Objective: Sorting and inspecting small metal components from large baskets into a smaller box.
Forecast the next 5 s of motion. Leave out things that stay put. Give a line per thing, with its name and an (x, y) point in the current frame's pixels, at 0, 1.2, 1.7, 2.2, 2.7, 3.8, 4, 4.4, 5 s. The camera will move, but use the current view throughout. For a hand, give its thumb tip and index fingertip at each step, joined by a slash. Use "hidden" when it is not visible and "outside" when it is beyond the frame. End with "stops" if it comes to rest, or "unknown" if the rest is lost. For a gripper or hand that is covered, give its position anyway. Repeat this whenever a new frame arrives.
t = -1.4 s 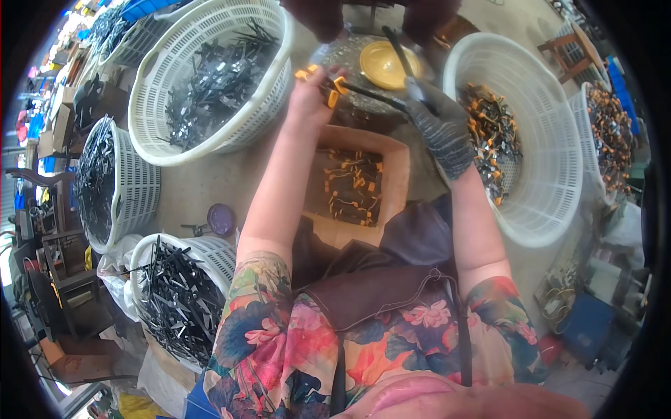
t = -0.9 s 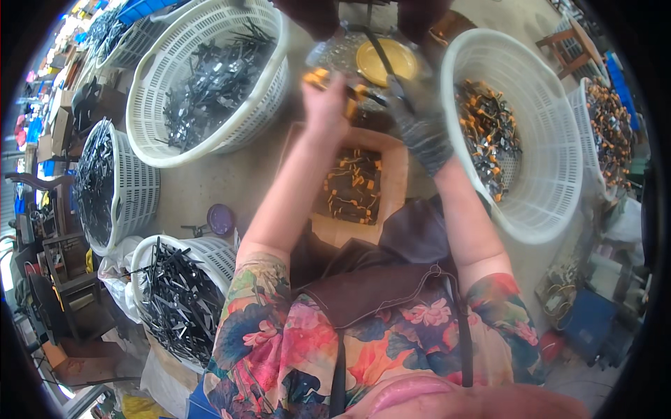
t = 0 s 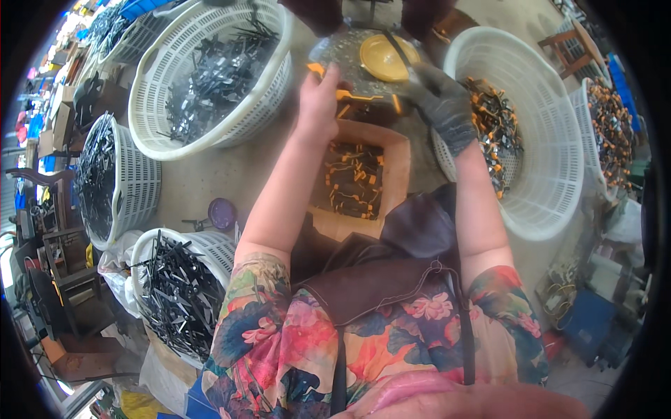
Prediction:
metal pruning shears: (421, 92) (418, 74) (436, 92) (421, 97) (410, 100) hidden hidden hidden hidden
black and orange handle grip: (369, 107) (385, 37) (430, 37) (398, 43) (389, 47) hidden hidden hidden hidden
black and orange handle grip: (327, 82) (357, 82) (342, 77) (328, 72) (362, 88) hidden hidden hidden hidden
left hand: (333, 66)/(335, 72) (352, 69)/(357, 68) (332, 66)/(343, 65) (316, 60)/(327, 61) (349, 73)/(351, 74) (210, 115)/(207, 112) (215, 120)/(214, 117) (213, 114)/(209, 113) (236, 64)/(239, 67)
right hand: (406, 88)/(417, 67) (403, 70)/(408, 57) (435, 76)/(426, 72) (414, 92)/(408, 82) (401, 91)/(399, 83) (491, 138)/(494, 129) (488, 142)/(494, 134) (503, 133)/(509, 135) (403, 99)/(392, 88)

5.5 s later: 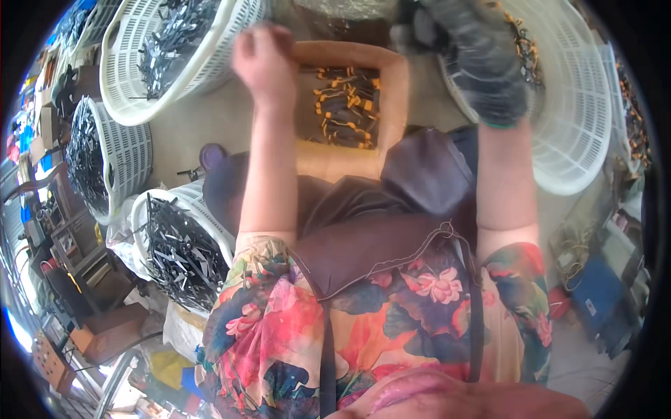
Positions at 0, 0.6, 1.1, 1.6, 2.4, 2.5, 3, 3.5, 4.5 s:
metal pruning shears: (425, 23) (476, 5) (442, 1) outside outside outside outside outside outside
black and orange handle grip: hidden hidden hidden (304, 32) outside outside outside outside (325, 11)
black and orange handle grip: hidden hidden hidden (287, 35) outside outside outside outside (286, 12)
left hand: (271, 30)/(279, 31) (335, 101)/(335, 108) (326, 96)/(328, 98) (291, 35)/(301, 26) outside outside outside outside outside
right hand: outside (495, 5)/outside outside outside outside outside outside outside outside

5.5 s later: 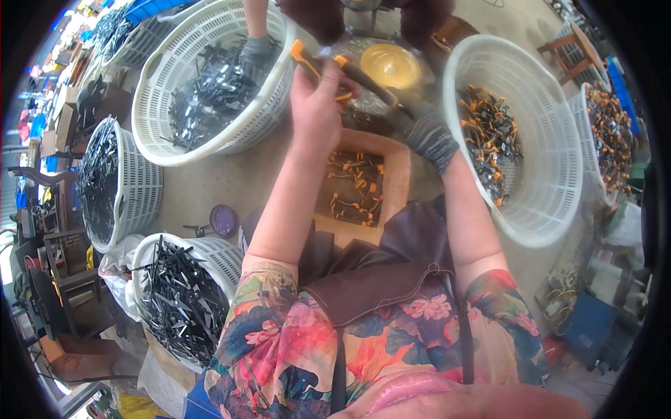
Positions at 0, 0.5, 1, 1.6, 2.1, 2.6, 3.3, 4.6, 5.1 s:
metal pruning shears: (413, 115) (429, 78) (413, 85) (426, 101) (413, 103) (402, 103) (420, 115) hidden hidden
metal pruning shears: hidden hidden hidden hidden hidden hidden hidden (193, 101) (402, 164)
black and orange handle grip: (367, 82) (412, 36) (384, 47) (420, 45) (389, 55) (377, 56) (393, 62) hidden hidden
black and orange handle grip: (318, 73) (344, 87) (355, 87) (326, 79) (326, 80) (349, 90) (362, 126) hidden hidden
left hand: (325, 63)/(330, 60) (345, 81)/(347, 76) (354, 81)/(358, 76) (319, 72)/(324, 69) (321, 72)/(321, 70) (343, 83)/(331, 82) (321, 86)/(333, 100) (187, 101)/(186, 104) (365, 175)/(375, 169)
right hand: (390, 116)/(392, 90) (417, 69)/(422, 59) (401, 81)/(405, 69) (422, 88)/(415, 80) (403, 99)/(401, 86) (394, 98)/(392, 88) (408, 95)/(401, 95) (510, 137)/(512, 132) (417, 137)/(388, 136)

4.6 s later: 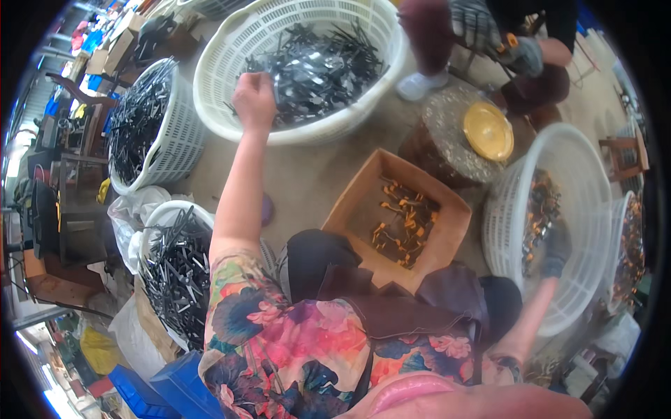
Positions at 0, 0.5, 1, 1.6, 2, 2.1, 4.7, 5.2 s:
metal pruning shears: (275, 80) (485, 242) (544, 237) (545, 235) (569, 240) (568, 232) hidden hidden
black and orange handle grip: hidden hidden hidden hidden (425, 193) (422, 173) hidden hidden
black and orange handle grip: hidden hidden hidden hidden (433, 203) (433, 184) hidden hidden
left hand: (269, 77)/(266, 80) (450, 240)/(464, 241) (381, 219)/(379, 216) (367, 233)/(365, 223) (426, 212)/(428, 201) (426, 192)/(427, 179) (376, 212)/(374, 219) (368, 217)/(372, 209)
right hand: (557, 225)/(560, 219) (507, 223)/(483, 211) (555, 237)/(551, 218) (570, 239)/(565, 222) (579, 242)/(578, 222) (576, 237)/(575, 214) unknown

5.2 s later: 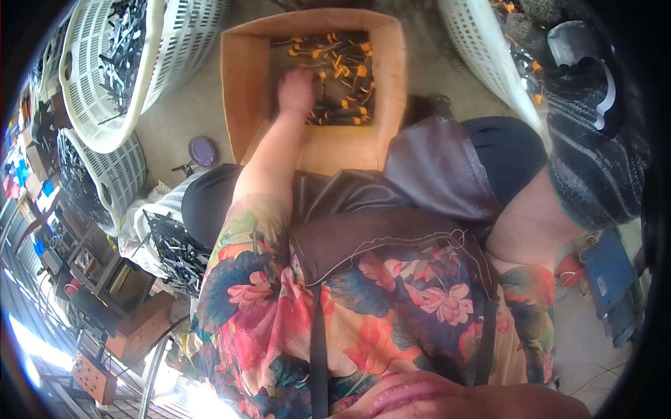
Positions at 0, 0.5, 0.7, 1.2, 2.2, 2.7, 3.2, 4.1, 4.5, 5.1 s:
left hand: (309, 87)/(308, 76) (333, 108)/(333, 105) (328, 105)/(327, 98) outside outside outside outside outside outside outside

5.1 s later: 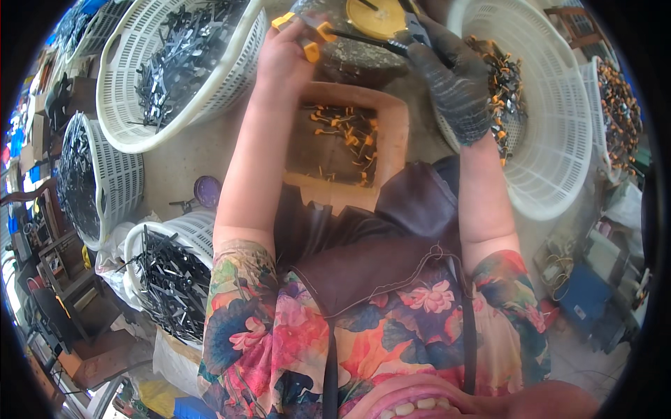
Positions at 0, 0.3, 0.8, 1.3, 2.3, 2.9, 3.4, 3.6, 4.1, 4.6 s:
metal pruning shears: (417, 46) (395, 49) (414, 64) (430, 51) (389, 69) (401, 49) (447, 26) (443, 23) (437, 29) (428, 36)
black and orange handle grip: (310, 23) (337, 37) (337, 65) (357, 59) (318, 80) outside outside outside (419, 5) (410, 12)
black and orange handle grip: (296, 38) (324, 52) (289, 69) (300, 71) (267, 52) (277, 40) (324, 43) (335, 39) (352, 46) (355, 47)
left hand: (295, 19)/(307, 13) (332, 31)/(321, 25) (297, 44)/(303, 41) (296, 42)/(302, 43) (264, 32)/(270, 37) (252, 16)/(273, 9) (306, 31)/(319, 26) (326, 27)/(333, 21) (345, 35)/(349, 29) (350, 36)/(354, 31)
right hand: (413, 45)/(413, 20) (388, 47)/(391, 18) (405, 42)/(392, 37) (422, 30)/(406, 26) (391, 64)/(389, 45) (398, 52)/(391, 36) (442, 19)/(441, 8) (428, 16)/(434, 2) (428, 25)/(431, 11) (428, 32)/(423, 19)

